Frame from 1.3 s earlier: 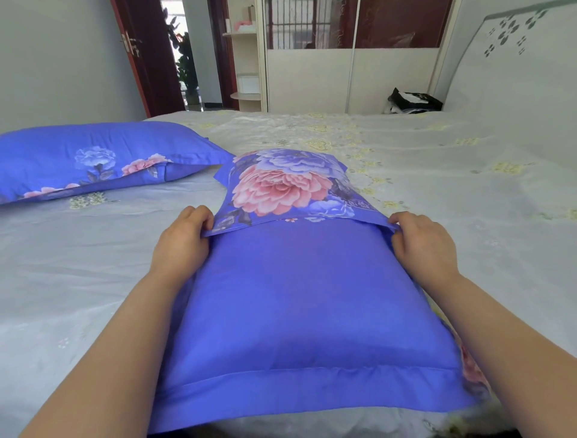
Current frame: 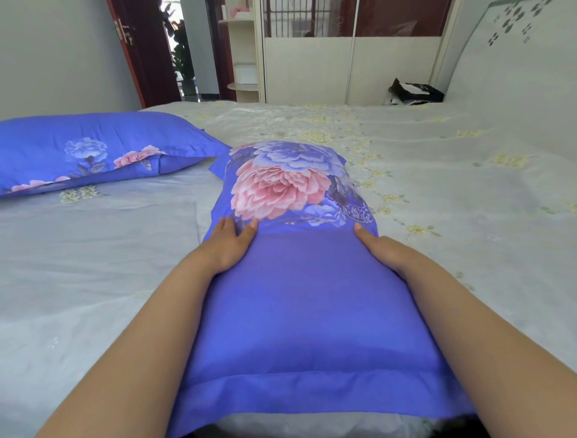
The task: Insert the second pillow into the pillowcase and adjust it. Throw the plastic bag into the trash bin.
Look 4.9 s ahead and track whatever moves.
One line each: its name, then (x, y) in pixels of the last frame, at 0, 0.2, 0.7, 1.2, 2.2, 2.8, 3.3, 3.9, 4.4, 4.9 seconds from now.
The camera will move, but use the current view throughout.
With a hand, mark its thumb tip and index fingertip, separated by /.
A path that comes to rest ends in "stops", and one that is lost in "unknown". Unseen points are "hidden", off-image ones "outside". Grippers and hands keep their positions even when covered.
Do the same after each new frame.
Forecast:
blue floral pillow: (305, 257) (292, 253) (272, 184) (222, 79) (177, 193) stops
clear plastic bag: (95, 253) (95, 253) (95, 253) (95, 253) (122, 283) (161, 275) (154, 268) (160, 302) (109, 335) outside
left hand: (255, 221)/(237, 220) (246, 218)/(237, 231) (222, 204)/(241, 222) (217, 210)/(206, 202) (134, 356)/(145, 291) (80, 326)/(85, 352) (34, 324)/(42, 334) (49, 353)/(54, 349) outside outside
right hand: (351, 225)/(353, 252) (346, 214)/(342, 246) (307, 137)/(313, 138) (265, 127)/(258, 100) (215, 274)/(208, 275) (283, 276)/(277, 255) (207, 288)/(195, 294) (212, 288)/(215, 293) (171, 294)/(165, 320) outside

